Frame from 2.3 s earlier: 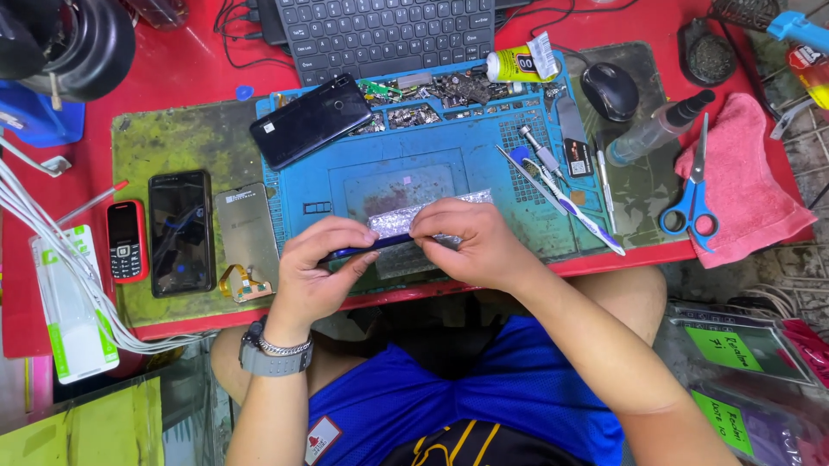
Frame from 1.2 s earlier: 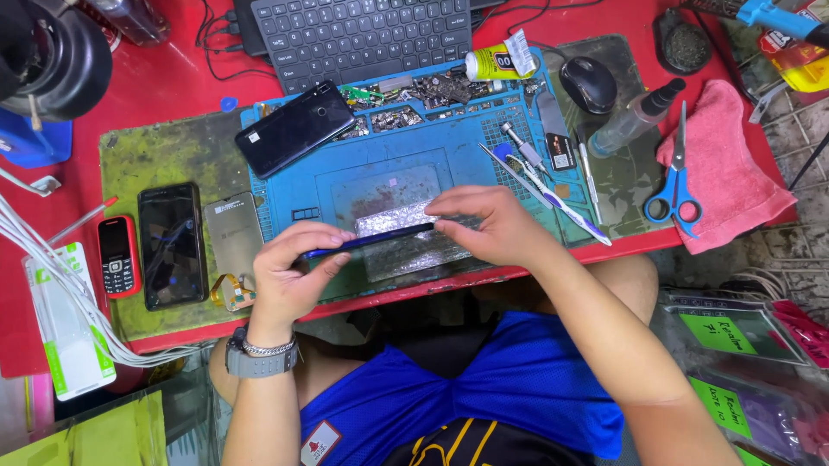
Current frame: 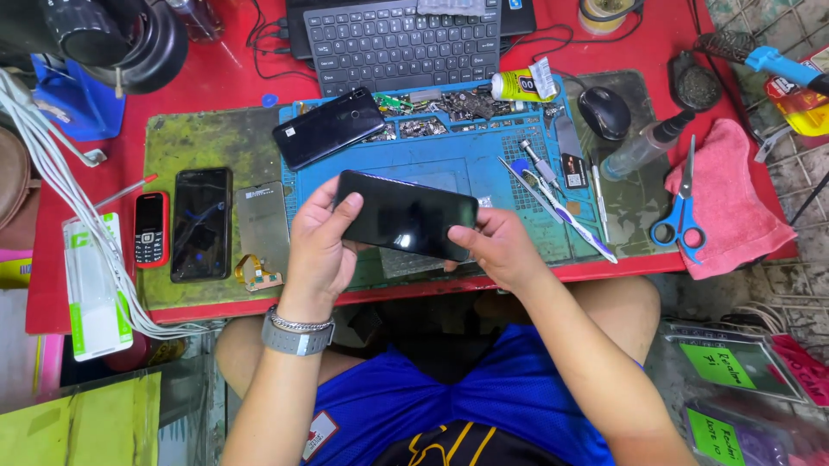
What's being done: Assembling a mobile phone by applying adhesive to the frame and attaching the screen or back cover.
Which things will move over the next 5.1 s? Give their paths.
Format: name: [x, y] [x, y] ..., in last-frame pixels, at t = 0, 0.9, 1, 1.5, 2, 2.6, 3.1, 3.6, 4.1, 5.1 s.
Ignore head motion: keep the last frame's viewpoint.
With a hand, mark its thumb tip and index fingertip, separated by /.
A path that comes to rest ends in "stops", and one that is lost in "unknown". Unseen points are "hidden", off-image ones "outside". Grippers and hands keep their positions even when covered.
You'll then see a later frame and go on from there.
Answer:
blue smartphone: [405, 216] [441, 261] [450, 244] [427, 233] [434, 237] [419, 258] [431, 261] [434, 260] [431, 227] [427, 227]
left hand: [358, 195]/[354, 177] [330, 177]/[353, 201] [387, 221]/[396, 237] [388, 246]/[417, 209] [393, 240]/[421, 203] [408, 265]/[416, 234] [422, 264]/[423, 243] [426, 261]/[429, 240] [431, 233]/[433, 200] [420, 274]/[403, 233]
right hand: [448, 232]/[443, 227] [440, 301]/[441, 290] [448, 283]/[449, 273] [430, 309]/[441, 239] [435, 305]/[450, 242] [460, 304]/[462, 271] [465, 287]/[464, 261] [469, 282]/[465, 258] [474, 281]/[477, 257] [555, 75]/[552, 87]

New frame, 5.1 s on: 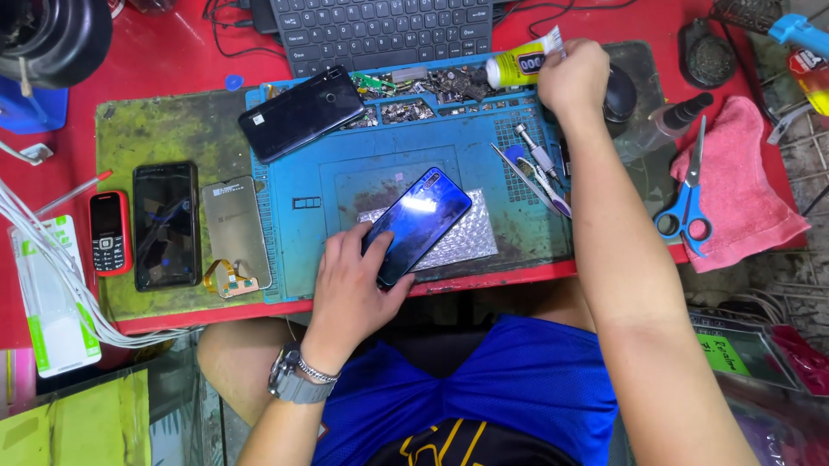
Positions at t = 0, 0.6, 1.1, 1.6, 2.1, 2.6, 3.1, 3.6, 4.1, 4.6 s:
yellow glue tube: [522, 63] [460, 321] [507, 347] [461, 369] [443, 347] [487, 299] [485, 297] [489, 317] [513, 296] [497, 274]
small black glue cap: hidden hidden [448, 332] hidden hidden hidden [329, 226] stops
left hand: [409, 278]/[390, 234] [461, 332]/[459, 306] [445, 348]/[446, 335] [421, 325]/[411, 367] [410, 308]/[405, 328] [334, 225]/[326, 229] [416, 286]/[422, 267] [435, 311]/[435, 314] [433, 333]/[443, 300] [418, 261]/[400, 231]
right hand: [557, 49]/[554, 63] [486, 301]/[486, 279] [501, 343]/[471, 338] [458, 369]/[445, 327] [445, 335]/[437, 300] [483, 296]/[466, 271] [492, 294]/[466, 288] [491, 321]/[468, 306] [511, 293]/[487, 287] [486, 268]/[488, 246]

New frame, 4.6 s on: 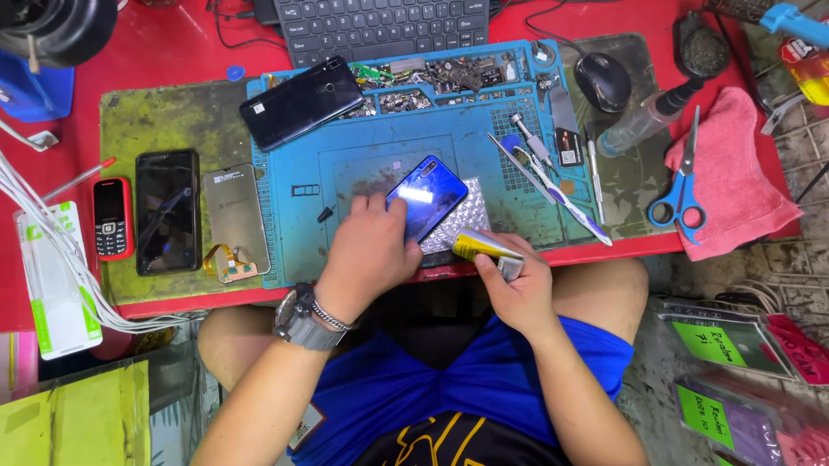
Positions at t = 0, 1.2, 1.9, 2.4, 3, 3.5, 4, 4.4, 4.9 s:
left hand: [412, 248]/[395, 219] [419, 249]/[401, 212] [427, 248]/[406, 203] [427, 246]/[408, 218] stops
right hand: [479, 253]/[481, 232] [473, 248]/[471, 233] [470, 252]/[467, 238] [466, 248]/[464, 238] [469, 244]/[469, 246] [472, 239]/[475, 247] [475, 235]/[479, 244] [479, 230]/[481, 245] [481, 250]/[481, 247]

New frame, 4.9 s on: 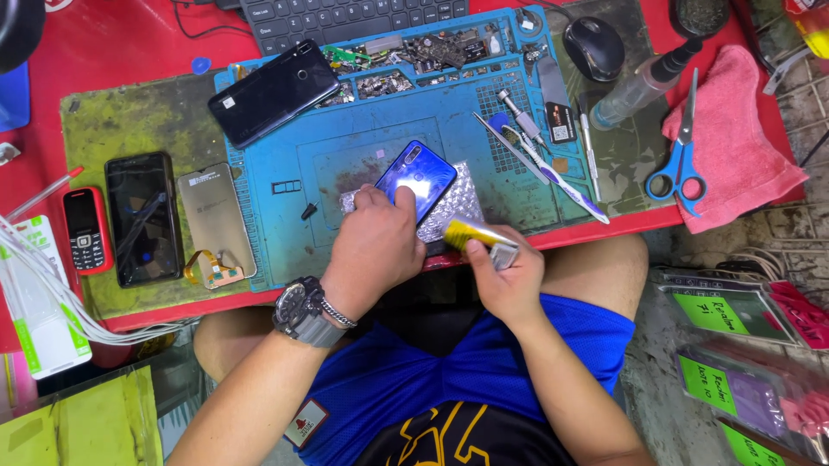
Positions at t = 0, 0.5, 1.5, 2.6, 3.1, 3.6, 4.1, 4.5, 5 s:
blue smartphone: [403, 195] [403, 197] [402, 197] [403, 201] [405, 204] [404, 208] [398, 208] [406, 213] [392, 210]
yellow glue tube: [479, 241] [464, 242] [460, 243] [454, 248] [448, 254] [479, 260] [515, 241] stops
left hand: [416, 240]/[395, 214] [417, 240]/[395, 214] [417, 240]/[394, 214] [410, 249]/[389, 213] [404, 254]/[385, 215] [401, 256]/[377, 216] [428, 240]/[366, 196] [398, 201]/[432, 197] [382, 255]/[383, 184]
right hand: [472, 239]/[472, 236] [460, 241]/[459, 240] [456, 240]/[456, 242] [450, 249]/[452, 252] [444, 253]/[444, 255] [476, 263]/[471, 256] [516, 236]/[512, 228] stops

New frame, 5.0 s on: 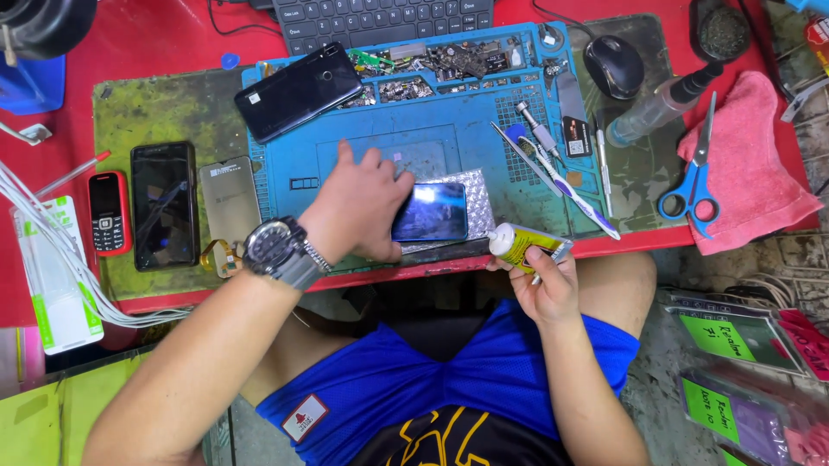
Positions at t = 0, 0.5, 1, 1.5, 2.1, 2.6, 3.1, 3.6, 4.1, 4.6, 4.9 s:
yellow glue tube: [527, 249] [492, 262] [469, 265] [459, 271] [455, 265] [459, 260] [467, 258] [477, 255] [485, 254] [502, 268] [460, 268]
left hand: [393, 256]/[398, 186] [397, 249]/[392, 190] [408, 250]/[407, 187] [415, 247]/[415, 192] [411, 245]/[413, 194] [408, 251]/[411, 196] [402, 252]/[409, 197] stops
right hand: [530, 246]/[524, 234] [484, 268]/[484, 257] [462, 267]/[466, 252] [453, 272]/[458, 255] [449, 268]/[456, 250] [453, 260]/[454, 252] [463, 255]/[461, 253] [472, 252]/[470, 259] [480, 250]/[476, 255] [497, 265]/[497, 260] [455, 268]/[462, 252]

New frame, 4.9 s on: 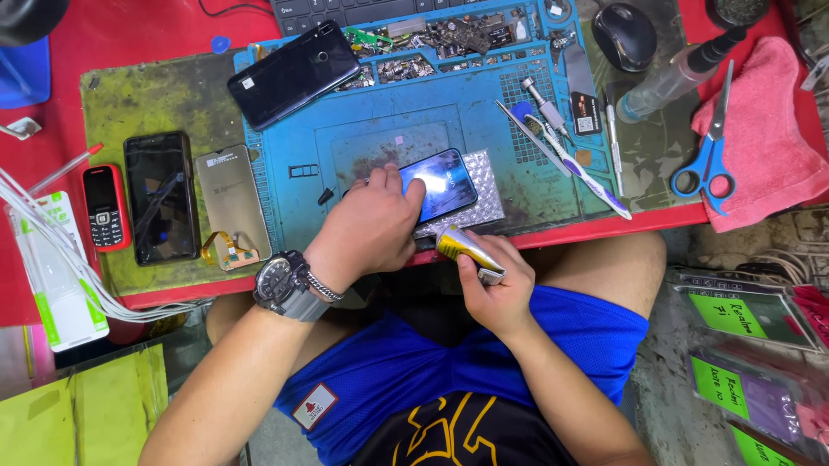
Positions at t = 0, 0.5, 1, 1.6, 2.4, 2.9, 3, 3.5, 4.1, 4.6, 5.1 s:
yellow glue tube: [468, 254] [464, 252] [460, 250] [457, 249] [448, 252] [447, 254] [450, 256] [592, 235] [600, 246] [543, 245] [499, 251]
small black glue cap: [325, 197] [325, 197] [325, 197] [325, 197] [325, 197] [325, 197] [325, 197] [325, 197] [320, 199] [316, 201] [428, 257]
left hand: [408, 244]/[408, 184] [408, 245]/[408, 183] [408, 246]/[408, 184] [406, 245]/[406, 186] [404, 249]/[404, 188] [401, 246]/[403, 187] [403, 248]/[403, 186] [398, 241]/[400, 184] [332, 181]/[334, 155] [322, 208]/[323, 195] [426, 262]/[428, 250]
right hand: [462, 254]/[469, 237] [459, 253]/[464, 235] [456, 250]/[461, 233] [452, 249]/[455, 238] [445, 251]/[445, 244] [444, 252]/[444, 245] [444, 255]/[444, 246] [587, 242]/[586, 223] [614, 252]/[594, 222] [542, 254]/[539, 226] [497, 256]/[485, 234]

